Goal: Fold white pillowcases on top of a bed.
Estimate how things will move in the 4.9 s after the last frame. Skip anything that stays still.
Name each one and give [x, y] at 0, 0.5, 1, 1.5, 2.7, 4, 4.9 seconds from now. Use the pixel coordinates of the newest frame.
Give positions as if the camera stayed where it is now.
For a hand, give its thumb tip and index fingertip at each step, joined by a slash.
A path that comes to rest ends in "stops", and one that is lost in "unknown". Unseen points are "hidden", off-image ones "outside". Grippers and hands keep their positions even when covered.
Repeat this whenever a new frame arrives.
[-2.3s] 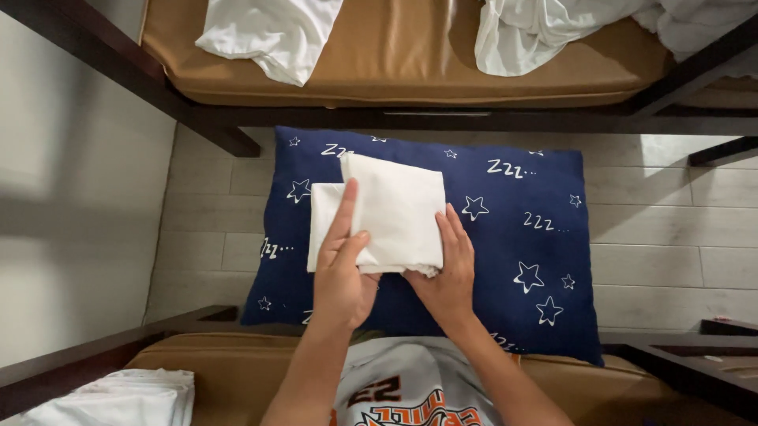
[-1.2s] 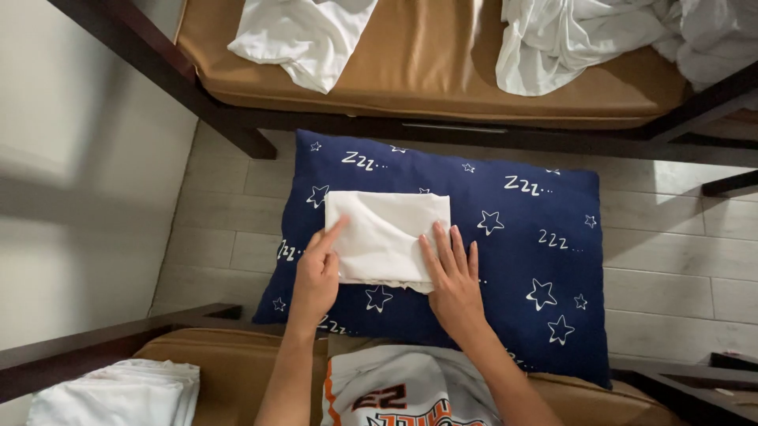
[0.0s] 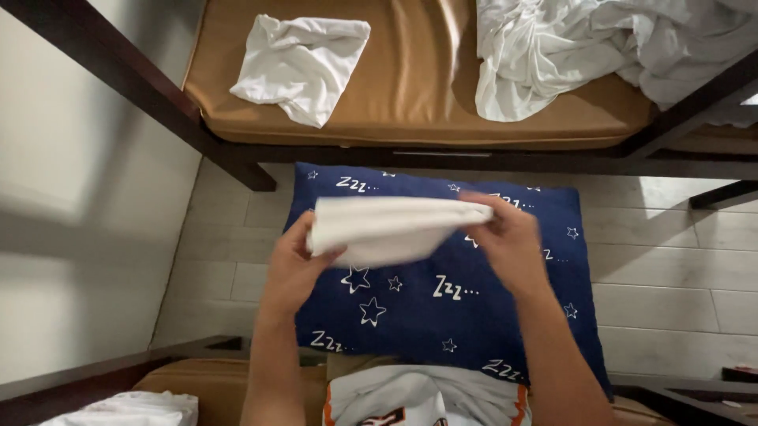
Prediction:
white pillowcase: [393, 227] [399, 253] [399, 262] [404, 263] [434, 274] [398, 264] outside
left hand: [352, 254]/[340, 229] [340, 271]/[328, 259] [352, 274]/[340, 284] [362, 273]/[346, 253] [396, 285]/[380, 249] [375, 260]/[363, 234] outside
right hand: [459, 224]/[463, 199] [450, 317]/[441, 294] [431, 231]/[432, 219] [437, 227]/[432, 213] [408, 284]/[408, 207] [443, 278]/[443, 249] [340, 308]/[330, 281]

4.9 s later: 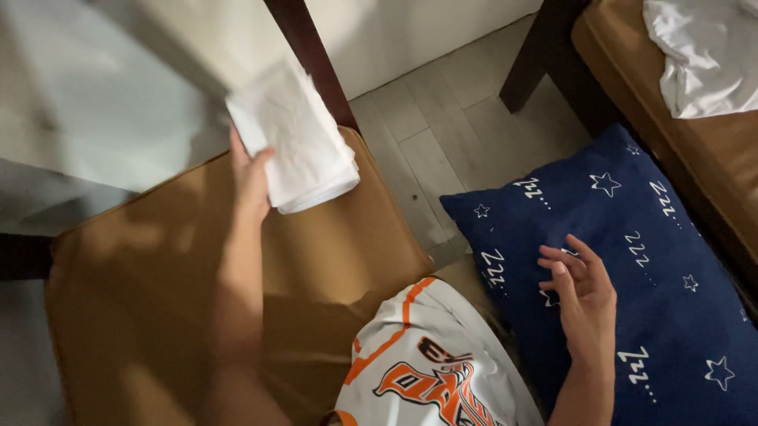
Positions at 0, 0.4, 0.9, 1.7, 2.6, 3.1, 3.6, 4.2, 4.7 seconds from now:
white pillowcase: [288, 133] [292, 143] [287, 136] [311, 146] [643, 221] stops
white pillowcase: [708, 57] [708, 57] [708, 57] [708, 57] [708, 57] [736, 41] [755, 56] outside [638, 317]
left hand: [272, 153]/[237, 119] [280, 154]/[242, 132] [275, 131]/[231, 101] [355, 152]/[319, 105] [638, 230]/[659, 201] [717, 143]/[709, 117] [719, 136]/[730, 115] outside [524, 309]/[549, 288]
right hand: [557, 265]/[568, 239] [546, 271]/[561, 244] [545, 273]/[559, 245] [548, 272]/[558, 247] [684, 312]/[742, 309] [703, 320]/[743, 317] [706, 320]/[726, 319] outside outside

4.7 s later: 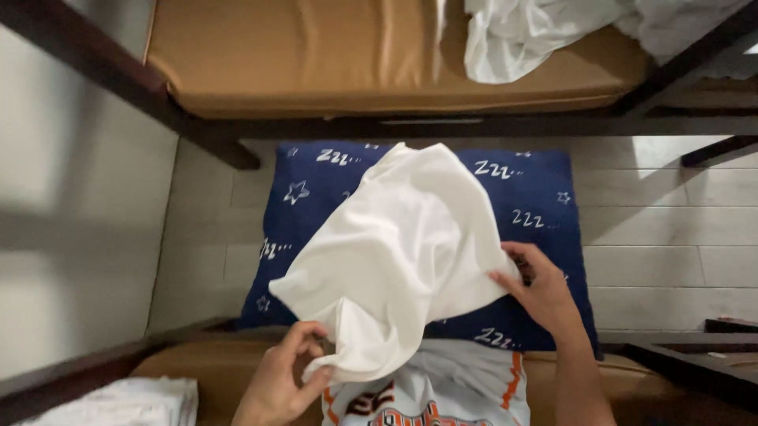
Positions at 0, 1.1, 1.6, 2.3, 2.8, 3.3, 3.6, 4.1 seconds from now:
white pillowcase: [397, 254] [402, 141] [422, 238] [436, 273] [432, 268] [441, 278] [438, 279] [433, 274]
left hand: [327, 371]/[325, 333] [120, 108]/[148, 99] [278, 346]/[278, 303] [306, 359]/[299, 327] [318, 304]/[308, 268] [322, 310]/[306, 269] [318, 266]/[316, 242] [333, 221]/[323, 179]
right hand: [494, 278]/[502, 250] [736, 71]/[724, 26] [586, 300]/[576, 296] [580, 337]/[570, 314] [549, 262]/[560, 229] [569, 288]/[571, 256] [563, 233]/[568, 211] [520, 186]/[518, 178]

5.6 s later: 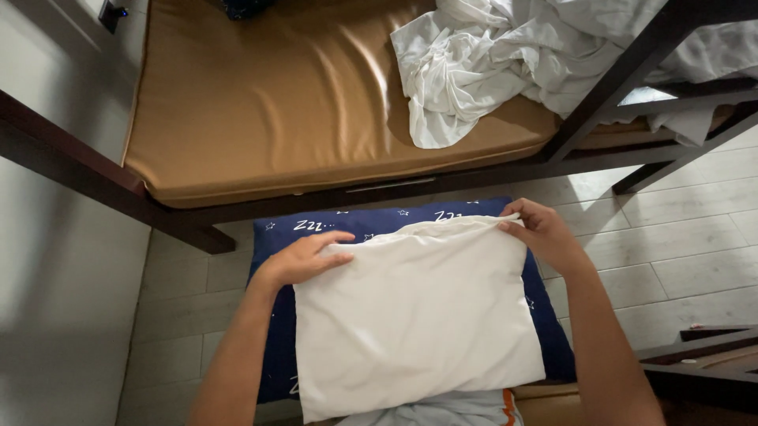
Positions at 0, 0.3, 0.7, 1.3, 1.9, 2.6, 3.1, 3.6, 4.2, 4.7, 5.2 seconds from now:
white pillowcase: [415, 317] [414, 320] [415, 327] [401, 182] [398, 252] [399, 249] [406, 246] [407, 246] [397, 216] [396, 238] [397, 246]
left hand: [348, 259]/[354, 242] [339, 270]/[341, 252] [299, 297]/[294, 300] [204, 122]/[188, 124] [318, 339]/[311, 324] [309, 332]/[302, 321] [338, 321]/[318, 302] [315, 323]/[306, 311] [276, 208]/[259, 205] [280, 304]/[278, 305] [309, 334]/[306, 318]
right hand: [502, 226]/[504, 217] [505, 229]/[507, 221] [540, 249]/[538, 238] [599, 76]/[617, 70] [516, 322]/[510, 307] [521, 316]/[523, 305] [527, 322]/[530, 300] [537, 304]/[539, 287] [534, 201]/[548, 182] [531, 278]/[541, 266] [504, 316]/[497, 299]

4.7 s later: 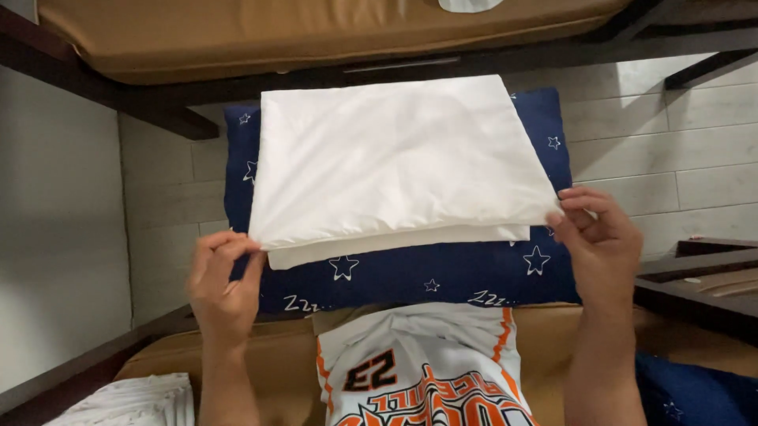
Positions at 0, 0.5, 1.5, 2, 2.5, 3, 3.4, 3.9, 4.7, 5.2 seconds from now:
white pillowcase: [397, 168] [396, 177] [428, 106] [414, 220] [401, 188] [393, 191] [391, 197] [397, 194] [411, 214] [411, 216]
left hand: [261, 245]/[259, 248] [298, 275]/[293, 259] [164, 112]/[156, 110] [274, 305]/[274, 294] [289, 156]/[283, 163] [392, 199]/[386, 167] [293, 198]/[263, 174] [304, 237]/[303, 217] [292, 222]/[263, 209] [295, 237]/[272, 221]
right hand: [551, 216]/[566, 203] [513, 254]/[508, 237] [665, 94]/[684, 77] [579, 266]/[574, 250] [510, 138]/[504, 138] [383, 199]/[382, 159] [491, 173]/[506, 139] [516, 222]/[502, 206] [534, 196]/[553, 175] [542, 225]/[550, 203]

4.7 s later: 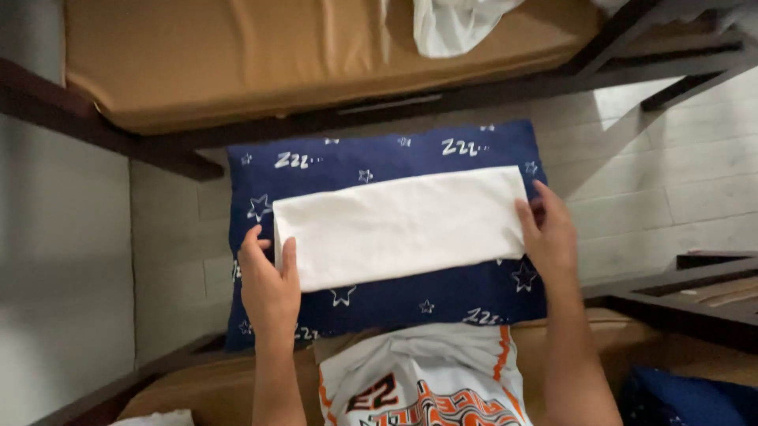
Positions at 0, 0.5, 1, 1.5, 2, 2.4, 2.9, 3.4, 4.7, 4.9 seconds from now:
white pillowcase: [403, 228] [403, 231] [407, 228] [405, 233] [403, 237] [397, 233] [396, 240] [398, 230] [329, 244] [330, 241]
left hand: [290, 241]/[262, 231] [293, 255]/[271, 242] [300, 293]/[301, 271] [282, 292]/[287, 278] [390, 236]/[389, 201] [311, 242]/[285, 212] [446, 270]/[425, 227] [462, 288]/[442, 230] [326, 275]/[299, 258] [317, 275]/[289, 261]
right hand: [518, 206]/[535, 186] [528, 233]/[535, 211] [529, 267]/[525, 237] [529, 281]/[522, 252] [399, 235]/[392, 206] [483, 215]/[498, 183] [499, 250]/[519, 247] [506, 237]/[523, 226] [365, 270]/[375, 255] [385, 260]/[381, 248]

